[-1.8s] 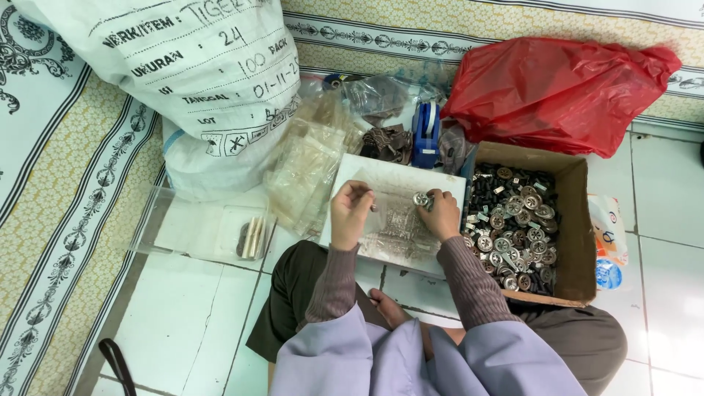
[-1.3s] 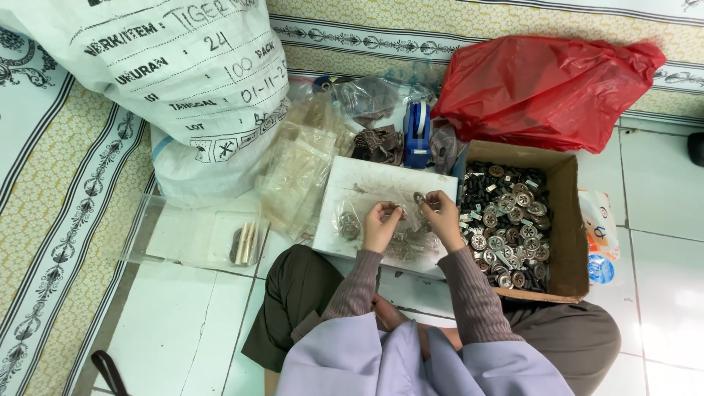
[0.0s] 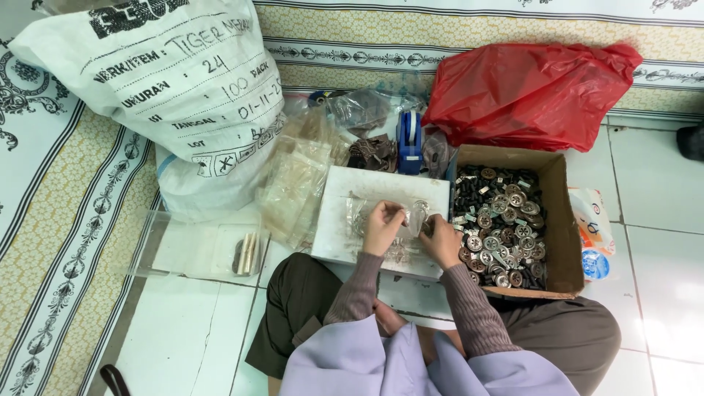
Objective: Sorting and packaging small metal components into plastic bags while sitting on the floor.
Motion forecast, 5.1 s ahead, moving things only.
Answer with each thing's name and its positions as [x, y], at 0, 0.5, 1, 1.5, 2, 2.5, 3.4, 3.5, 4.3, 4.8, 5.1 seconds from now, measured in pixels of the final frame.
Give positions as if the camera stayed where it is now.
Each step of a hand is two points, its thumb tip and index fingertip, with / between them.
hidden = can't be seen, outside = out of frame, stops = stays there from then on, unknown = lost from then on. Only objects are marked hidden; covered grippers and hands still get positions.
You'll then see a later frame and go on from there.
small clear plastic bag: [380, 218] [384, 220] [380, 219] [372, 220] [377, 224] [370, 226] [365, 221] [371, 222] [368, 226] [414, 213] [451, 208]
round metal buckle: [417, 219] [417, 219] [417, 219] [421, 211] [430, 211] [415, 204] hidden hidden hidden hidden hidden
round metal buckle: [420, 206] [420, 206] [420, 206] hidden hidden hidden [421, 209] [420, 209] [405, 213] hidden hidden
left hand: [404, 213]/[401, 208] [421, 225]/[417, 220] [391, 218]/[390, 215] [361, 203]/[360, 199] [407, 215]/[403, 213] [401, 217]/[398, 214] [350, 202]/[348, 201] [374, 204]/[373, 202] [399, 210]/[397, 208] [406, 216]/[404, 211] [396, 212]/[391, 199]
right hand: [420, 235]/[430, 224] [425, 223]/[431, 218] [436, 206]/[439, 200] [418, 215]/[427, 204] [419, 218]/[428, 206] [414, 213]/[417, 202] [415, 217]/[427, 206] [414, 216]/[427, 207] [405, 214]/[410, 205] [404, 241]/[409, 224] [466, 225]/[453, 242]

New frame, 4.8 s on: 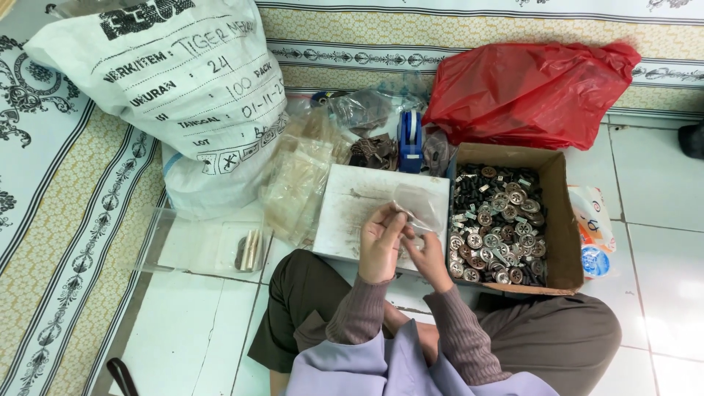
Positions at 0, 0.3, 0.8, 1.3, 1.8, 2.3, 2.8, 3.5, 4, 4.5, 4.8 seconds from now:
small clear plastic bag: [412, 211] [449, 207] [458, 217] [425, 223] [429, 227] [436, 215] [441, 227] [440, 236] [428, 235] [420, 233] [413, 234]
left hand: [403, 214]/[401, 209] [393, 210]/[389, 198] [446, 249]/[447, 247] [440, 244]/[432, 229] [442, 244]/[433, 234] [433, 247]/[430, 234] [433, 257]/[431, 239] [428, 233]/[426, 224] [413, 226]/[414, 220] [392, 224]/[404, 229] [402, 228]/[400, 224]
right hand: [403, 239]/[408, 223] [464, 223]/[451, 240] [491, 230]/[466, 219] [460, 241]/[462, 229] [465, 239]/[467, 233] [483, 233]/[495, 227] [465, 244]/[452, 241] [453, 237]/[441, 230] [452, 233]/[448, 225] [459, 227]/[447, 231] [450, 231]/[441, 229]

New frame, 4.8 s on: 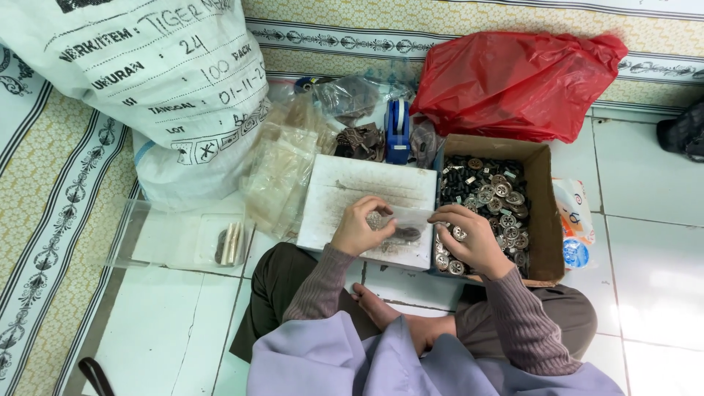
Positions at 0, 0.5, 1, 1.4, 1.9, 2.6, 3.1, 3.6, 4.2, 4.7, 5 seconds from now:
small clear plastic bag: [403, 225] [405, 224] [411, 226] [411, 225] [407, 228] [407, 230] [408, 233] [405, 242] [413, 242] stops
left hand: [392, 219]/[389, 215] [386, 215]/[392, 208] [385, 218]/[396, 215] [388, 222]/[394, 215] [380, 225]/[387, 219] [383, 225]/[386, 215] [383, 229]/[389, 223] [387, 241]/[388, 233] [385, 234]/[396, 231] [388, 239]/[398, 234] [385, 234]/[393, 227]
right hand: [440, 223]/[431, 221] [443, 218]/[439, 213] [445, 218]/[436, 218] [442, 223]/[439, 207] [443, 226]/[430, 220] [440, 229]/[435, 215] [444, 231]/[436, 224] [439, 245]/[433, 238] [447, 242]/[438, 238] [444, 249]/[438, 241] [444, 240]/[436, 235]

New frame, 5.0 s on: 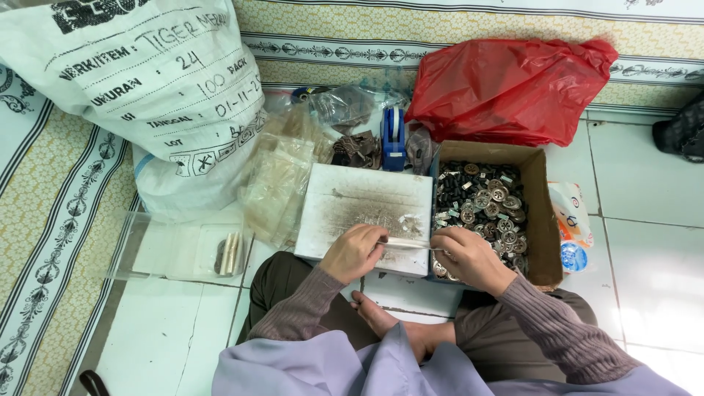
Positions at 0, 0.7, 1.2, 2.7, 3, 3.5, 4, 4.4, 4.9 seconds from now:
small clear plastic bag: [406, 249] [423, 239] [418, 228] [420, 241] [420, 242] [424, 239] [424, 243] [421, 242] [416, 237]
left hand: [379, 241]/[387, 234] [400, 238]/[407, 234] [386, 223]/[396, 220] [405, 241]/[404, 238] [406, 237]/[403, 233] [401, 237]/[408, 235] [403, 253]/[409, 250] [407, 244]/[406, 220] [413, 238]/[420, 227]
right hand: [438, 246]/[430, 241] [453, 239]/[450, 233] [452, 229]/[445, 228] [458, 241]/[451, 244] [450, 242]/[447, 240] [450, 240]/[448, 239] [456, 245]/[446, 249] [445, 239]/[446, 223] [433, 230]/[435, 205]

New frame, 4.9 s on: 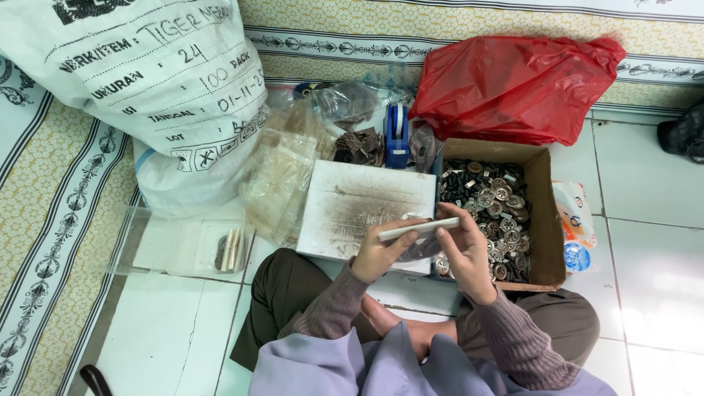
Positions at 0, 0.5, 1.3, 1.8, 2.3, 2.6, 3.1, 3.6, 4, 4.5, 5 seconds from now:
small clear plastic bag: [418, 236] [417, 238] [411, 232] [391, 224] [366, 211] [357, 211] stops
left hand: [415, 237]/[422, 226] [419, 239]/[426, 225] [399, 220]/[405, 218] [391, 228]/[390, 220] [364, 211]/[362, 208] [355, 211]/[353, 210] stops
right hand: [435, 229]/[437, 204] [437, 232]/[432, 198] [430, 225]/[428, 219] [406, 220]/[400, 215] [386, 176]/[387, 172] [408, 146]/[413, 146] [409, 148]/[410, 151] [410, 145]/[412, 148] [405, 153]/[410, 158] [408, 163]/[413, 166] [409, 164]/[410, 166]

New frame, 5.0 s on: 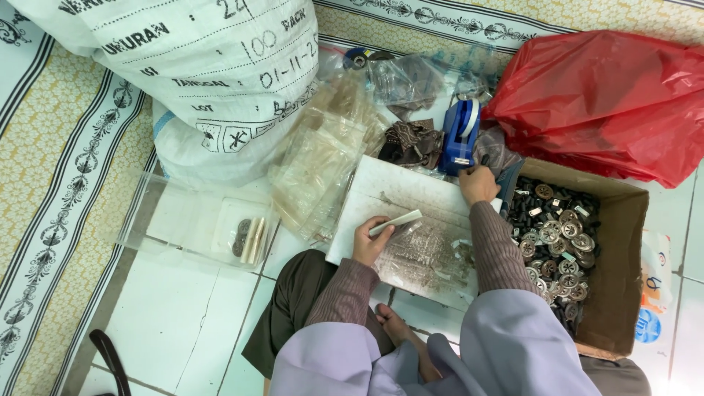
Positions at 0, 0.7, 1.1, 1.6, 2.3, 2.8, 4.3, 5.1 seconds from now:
small clear plastic bag: [396, 228] [403, 235] [411, 267] [440, 288] [456, 295] [460, 302] [318, 276] [245, 231]
piece of clear tape: [463, 168] [431, 234] [423, 258] [446, 275] [460, 287] [464, 292] hidden hidden
left hand: [394, 226]/[391, 224] [401, 229]/[398, 227] [408, 255]/[413, 253] [429, 274]/[440, 274] [428, 277]/[445, 284] [454, 299]/[445, 290] [325, 286]/[318, 269] [234, 235]/[236, 225]
right hand: [465, 173]/[465, 174] [433, 236]/[432, 226] [429, 265]/[426, 257] [453, 284]/[453, 276] [453, 308]/[492, 241] [479, 287]/[479, 294] [340, 260]/[329, 256] [256, 231]/[246, 224]

